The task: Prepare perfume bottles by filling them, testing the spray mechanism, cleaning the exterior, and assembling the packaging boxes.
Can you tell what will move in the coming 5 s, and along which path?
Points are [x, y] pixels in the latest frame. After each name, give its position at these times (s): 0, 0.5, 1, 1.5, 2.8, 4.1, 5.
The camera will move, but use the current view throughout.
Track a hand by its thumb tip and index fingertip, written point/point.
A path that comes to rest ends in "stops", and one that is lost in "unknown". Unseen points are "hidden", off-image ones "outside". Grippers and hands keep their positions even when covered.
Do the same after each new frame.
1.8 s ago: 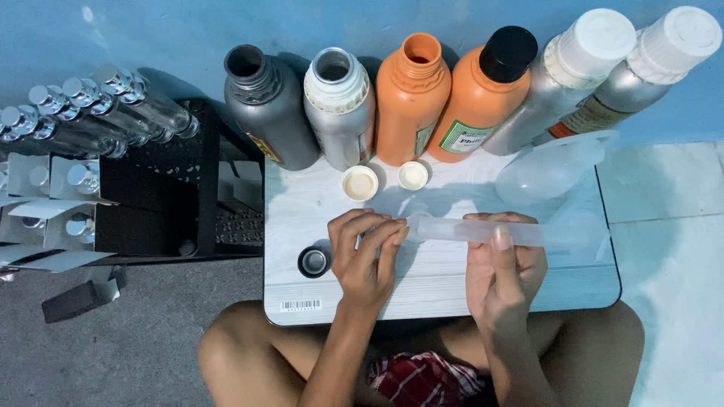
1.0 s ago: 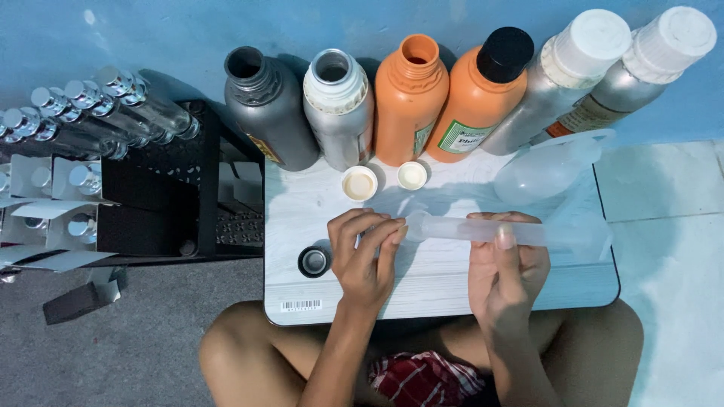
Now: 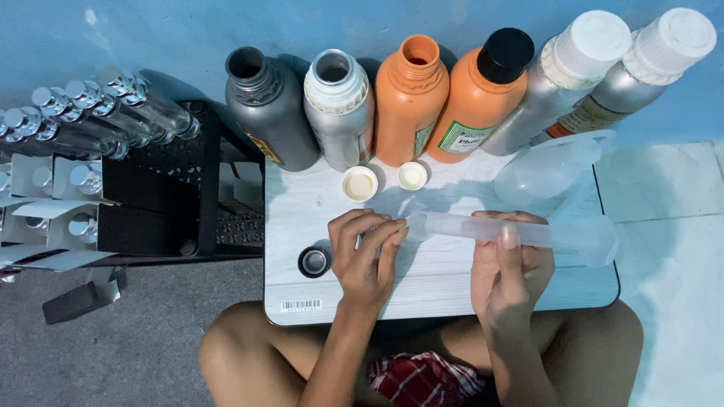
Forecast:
translucent plastic measuring cylinder: [518, 233] [519, 235] [521, 238] [524, 242] [539, 241] [520, 239] [632, 252]
small translucent funnel: [415, 226] [417, 225] [417, 225] [419, 225] [413, 221] [412, 223] [431, 285]
left hand: [401, 228]/[403, 221] [401, 228]/[403, 221] [402, 229]/[404, 222] [400, 231]/[404, 222] [394, 226]/[396, 222] [395, 226]/[399, 220] [403, 299]/[407, 288]
right hand: [505, 235]/[508, 222] [505, 237]/[509, 223] [506, 239]/[507, 227] [504, 243]/[515, 231] [502, 239]/[510, 223] [474, 230]/[482, 225] [654, 252]/[618, 242]

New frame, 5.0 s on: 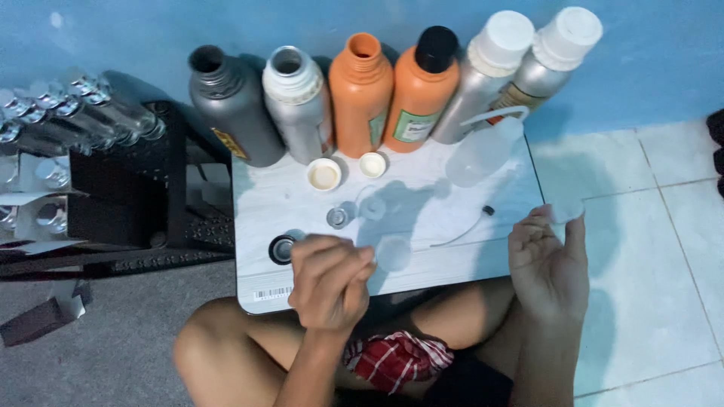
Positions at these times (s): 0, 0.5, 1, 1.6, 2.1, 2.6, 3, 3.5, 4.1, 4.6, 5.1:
translucent plastic measuring cylinder: [561, 215] [538, 226] stops
small translucent funnel: [391, 252] [461, 231] [446, 236] [439, 222] stops
silver spray pump with dip tube: [338, 217] [338, 217] [338, 217] [338, 217] [341, 215] [330, 222] [344, 251] [408, 237] [451, 215] [426, 222] [383, 207]
shiny silver perfume cap: [338, 219] [338, 219] [338, 219] [338, 219] [341, 219] [330, 226] [347, 250] [411, 238] [468, 216] [440, 226] [393, 206]
left hand: [365, 261]/[368, 252] [455, 230]/[462, 222] [449, 233]/[452, 223] [341, 227]/[333, 244] [327, 226]/[337, 197] [328, 233]/[335, 205] [360, 266]/[348, 233] [409, 280]/[373, 207] [353, 199]/[365, 189] [349, 196]/[363, 188] [354, 202]/[363, 181]
right hand: [578, 214]/[551, 209] [532, 232]/[514, 226] [527, 265]/[489, 262] [415, 292]/[393, 274] [361, 269]/[350, 227] [353, 269]/[343, 219] [395, 263]/[367, 252] [428, 241]/[409, 231] [453, 222]/[470, 198] [424, 225]/[438, 198] [378, 210]/[388, 187]

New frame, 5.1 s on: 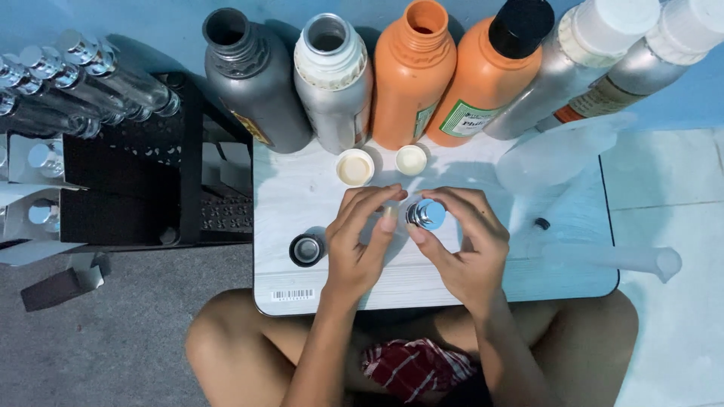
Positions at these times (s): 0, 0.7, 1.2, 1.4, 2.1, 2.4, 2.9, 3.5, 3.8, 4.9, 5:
clear glass perfume bottle: [412, 217] [418, 227] [413, 237] [409, 253] [406, 267] [408, 286] [394, 324] [446, 281] [406, 289] [391, 307] [413, 302]
silver spray pump with dip tube: [417, 214] [418, 226] [408, 234] [402, 250] [407, 257] [405, 256] [397, 288] hidden hidden [435, 311] [456, 283]
shiny silver perfume cap: [430, 214] [419, 215] [405, 223] [400, 241] [402, 239] [397, 240] [393, 271] [470, 277] [464, 330] [455, 315] [472, 279]
left hand: [388, 212]/[399, 187] [402, 220]/[412, 191] [391, 231]/[404, 197] [421, 259]/[419, 219] [399, 249]/[414, 216] [394, 245]/[407, 214] [400, 272]/[415, 260] [307, 232]/[356, 218] [289, 263]/[359, 268] [322, 262]/[384, 281] [348, 262]/[405, 278]
right hand: [414, 222]/[428, 195] [403, 230]/[408, 210] [399, 244]/[397, 219] [392, 256]/[394, 223] [397, 278]/[387, 250] [401, 282]/[381, 253] [411, 316]/[395, 276] [436, 310]/[445, 268] [402, 327]/[401, 310] [390, 333]/[407, 292] [423, 313]/[436, 325]

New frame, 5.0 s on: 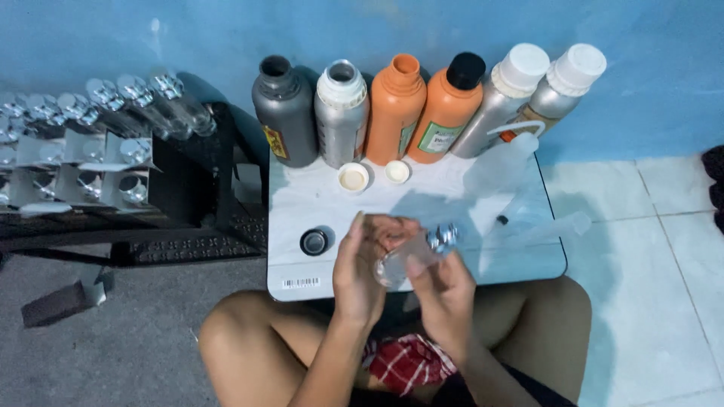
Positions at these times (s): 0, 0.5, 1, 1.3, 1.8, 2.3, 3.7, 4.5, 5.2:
clear glass perfume bottle: [405, 260] [396, 298] [459, 329] [463, 322] [469, 304] [466, 295] [712, 272] outside [676, 154]
silver spray pump with dip tube: [437, 241] [450, 269] [462, 294] [467, 282] [465, 270] [462, 237] outside outside outside
shiny silver perfume cap: [448, 236] [373, 275] [342, 282] [384, 252] [373, 248] [374, 248] [374, 250] stops
left hand: [357, 220]/[399, 230] [404, 264]/[362, 279] [362, 255]/[347, 295] [400, 235]/[377, 265] [372, 224]/[366, 265] [374, 223]/[371, 261] [391, 227]/[370, 256] [395, 231]/[370, 258] [397, 237]/[370, 262]
right hand: [413, 263]/[424, 277] [377, 309]/[387, 307] [442, 322]/[440, 326] [460, 314]/[443, 286] [462, 299]/[446, 277] [456, 264]/[440, 253] outside/[617, 251] outside/[709, 167] outside/[653, 128]

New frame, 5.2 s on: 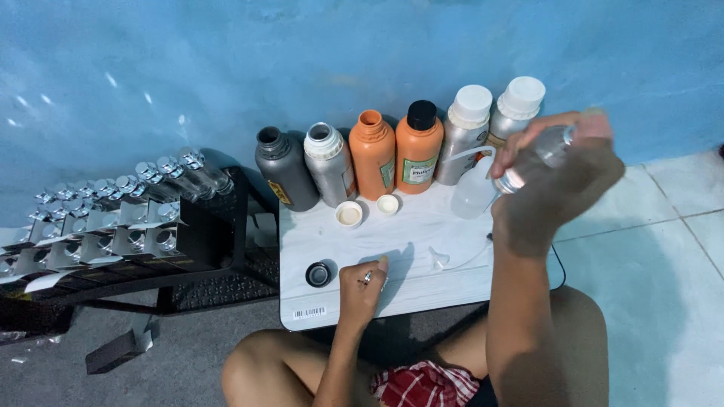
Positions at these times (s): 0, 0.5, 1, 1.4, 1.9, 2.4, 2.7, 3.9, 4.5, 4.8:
clear glass perfume bottle: [532, 164] [618, 194] [532, 183] [624, 202] [539, 204] [471, 243] [428, 275] [421, 287] [418, 278] [415, 280]
silver spray pump with dip tube: [569, 136] [711, 180] [569, 155] [713, 187] [587, 180] [503, 238] [437, 272] hidden hidden hidden
shiny silver perfume cap: [369, 278] [371, 279] [370, 280] [370, 280] [370, 279] [367, 277] [368, 275] [419, 267] [417, 267] [413, 271]
left hand: [385, 262]/[362, 286] [387, 262]/[364, 288] [386, 262]/[364, 287] [387, 263]/[364, 287] [387, 263]/[365, 288] [378, 257]/[373, 293] [374, 255]/[375, 289] [435, 273]/[426, 257] [429, 277]/[424, 251] [417, 291]/[403, 259]
right hand: [598, 142]/[528, 146] outside/[593, 163] [585, 148]/[535, 160] outside/[608, 182] [605, 179]/[532, 201] [530, 251]/[462, 235] [444, 261]/[415, 272] [442, 262]/[406, 257] [432, 267]/[417, 282] [435, 262]/[402, 274]

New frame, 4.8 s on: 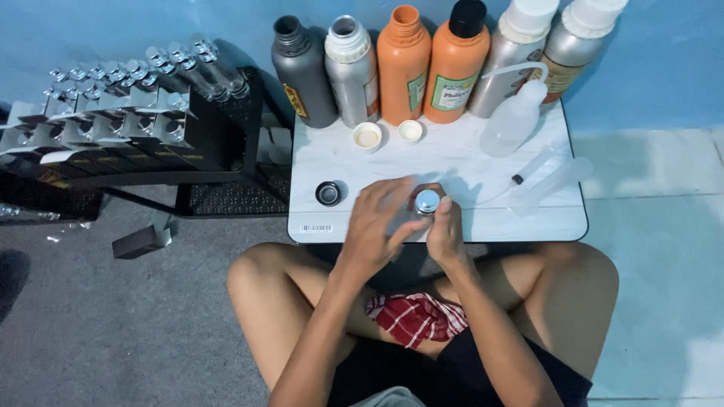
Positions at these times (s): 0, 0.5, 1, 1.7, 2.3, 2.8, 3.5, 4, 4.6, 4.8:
clear glass perfume bottle: [427, 211] [422, 209] [419, 198] [423, 206] [423, 206] [422, 201] [360, 172] [369, 179] [386, 198] [375, 201]
shiny silver perfume cap: [427, 201] [427, 198] [423, 189] [426, 195] [426, 195] [427, 184] [352, 144] [357, 150] [389, 173] [372, 174]
black screw cap: [328, 193] [323, 171] [318, 131] stops
red and white checked cloth: [416, 318] [416, 318] [416, 318] [404, 300] [458, 246] [571, 209] [401, 208] [403, 209] [438, 183] [421, 182]
left hand: [427, 220]/[417, 185] [333, 178]/[330, 172] [330, 145]/[320, 133] [294, 179]/[330, 174] [390, 225]/[387, 223] [431, 207]/[423, 180] [321, 216]/[352, 123] [347, 180]/[378, 149] [373, 203]/[392, 148] [365, 198]/[378, 157]
right hand: [451, 196]/[414, 206] [451, 193]/[408, 200] [448, 194]/[421, 187] [416, 303]/[415, 302] [472, 255]/[474, 239] [588, 207]/[600, 179] [377, 221]/[389, 174] [380, 229]/[378, 195] [373, 234]/[406, 184] [400, 194]/[397, 148]

